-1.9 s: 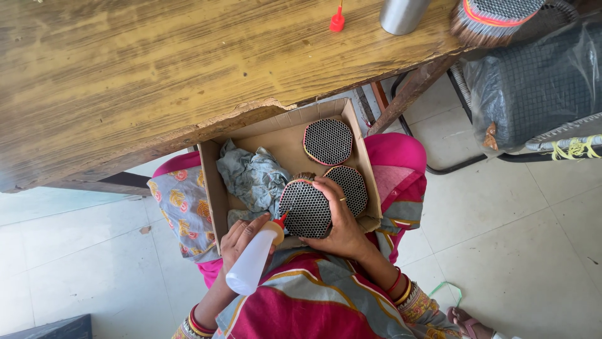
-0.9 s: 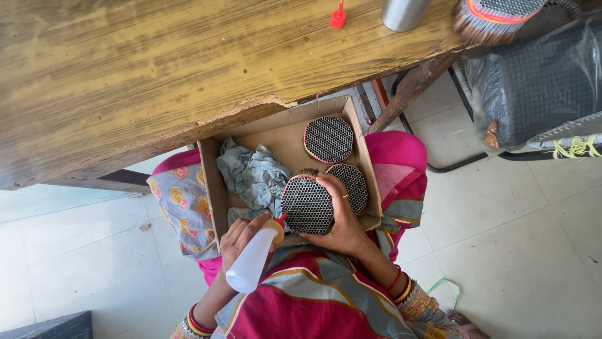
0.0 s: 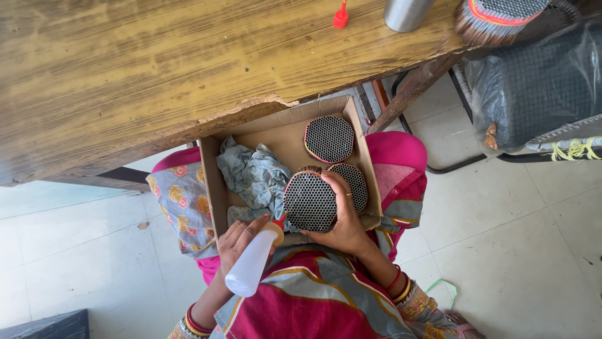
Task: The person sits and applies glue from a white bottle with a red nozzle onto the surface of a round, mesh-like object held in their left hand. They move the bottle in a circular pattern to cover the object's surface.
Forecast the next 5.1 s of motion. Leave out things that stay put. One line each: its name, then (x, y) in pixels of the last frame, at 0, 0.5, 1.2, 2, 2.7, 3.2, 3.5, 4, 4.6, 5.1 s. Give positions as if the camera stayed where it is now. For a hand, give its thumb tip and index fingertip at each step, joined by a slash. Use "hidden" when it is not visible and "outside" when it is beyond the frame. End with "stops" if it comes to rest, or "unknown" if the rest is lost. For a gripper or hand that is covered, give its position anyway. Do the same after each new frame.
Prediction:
white glue bottle with red nozzle: (254, 259) (251, 261) (264, 251) (273, 246) (268, 234) (267, 236) (263, 239) (258, 233) (265, 236) (263, 237)
left hand: (278, 241)/(267, 225) (277, 243)/(267, 230) (289, 231)/(280, 221) (292, 231)/(282, 202) (286, 216)/(277, 197) (287, 216)/(275, 196) (284, 219)/(277, 206) (281, 216)/(274, 198) stops
right hand: (303, 232)/(325, 175) (304, 229)/(326, 174) (305, 236)/(319, 179) (306, 238)/(317, 181) (306, 241)/(315, 185) stops

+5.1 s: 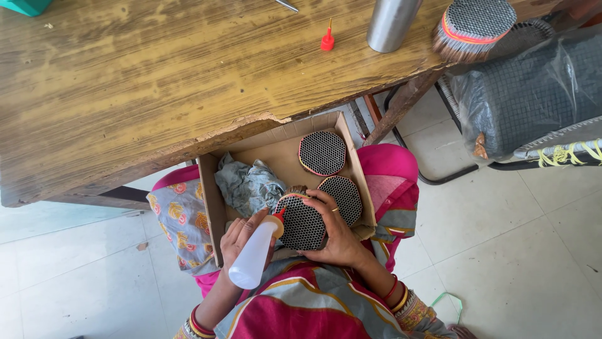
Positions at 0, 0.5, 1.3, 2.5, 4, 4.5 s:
white glue bottle with red nozzle: (256, 251) (255, 252) (255, 255) (254, 259) (240, 260) (251, 264)
left hand: (275, 233)/(264, 211) (274, 235)/(266, 216) (273, 237)/(263, 215) (271, 240)/(263, 220) (260, 246)/(254, 225) (268, 246)/(260, 233)
right hand: (300, 253)/(305, 200) (299, 252)/(308, 199) (299, 250)/(309, 193) (299, 248)/(311, 194) (299, 245)/(316, 190) (296, 247)/(309, 196)

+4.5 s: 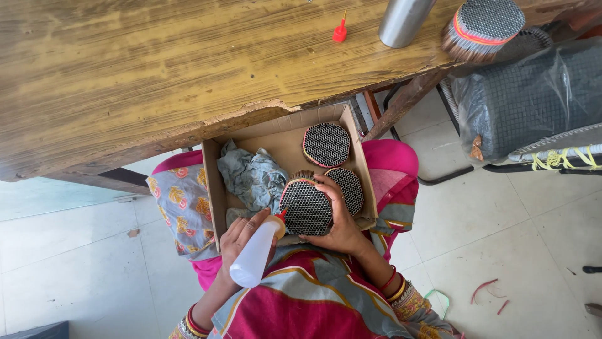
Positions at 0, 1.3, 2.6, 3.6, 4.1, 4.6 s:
white glue bottle with red nozzle: (258, 250) (254, 250) (246, 257) (262, 246) (262, 236) (262, 240)
left hand: (275, 233)/(269, 219) (274, 233)/(267, 217) (270, 241)/(265, 225) (284, 229)/(275, 204) (283, 218)/(271, 194) (282, 221)/(271, 197)

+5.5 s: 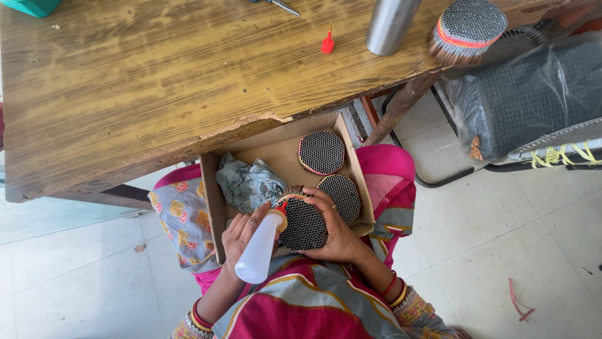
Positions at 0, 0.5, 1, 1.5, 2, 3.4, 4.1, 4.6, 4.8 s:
white glue bottle with red nozzle: (262, 246) (248, 253) (257, 247) (255, 249) (255, 249) (254, 255) (254, 255) (252, 255) (250, 259)
left hand: (278, 227)/(268, 208) (268, 233)/(260, 217) (272, 229)/(265, 215) (271, 230)/(263, 212) (273, 230)/(264, 213) (272, 237)/(264, 220) (271, 237)/(262, 215) (271, 238)/(262, 218) (273, 242)/(262, 223)
right hand: (299, 253)/(305, 199) (299, 250)/(308, 195) (299, 251)/(306, 197) (299, 251)/(308, 196) (300, 249)/(309, 195) (299, 248)/(310, 194) (299, 246)/(312, 192) stops

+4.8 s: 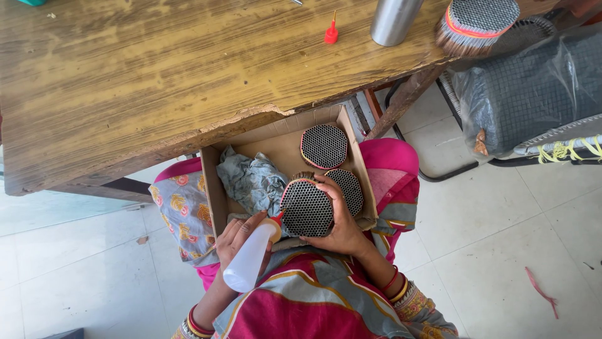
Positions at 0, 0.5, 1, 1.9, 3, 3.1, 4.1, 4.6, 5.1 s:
white glue bottle with red nozzle: (252, 254) (251, 254) (249, 256) (250, 255) (257, 239) stops
left hand: (275, 237)/(264, 217) (272, 236)/(264, 220) (271, 238)/(263, 224) (268, 239)/(261, 220) (273, 221)/(264, 199) (274, 220)/(264, 198) (274, 224)/(266, 204) stops

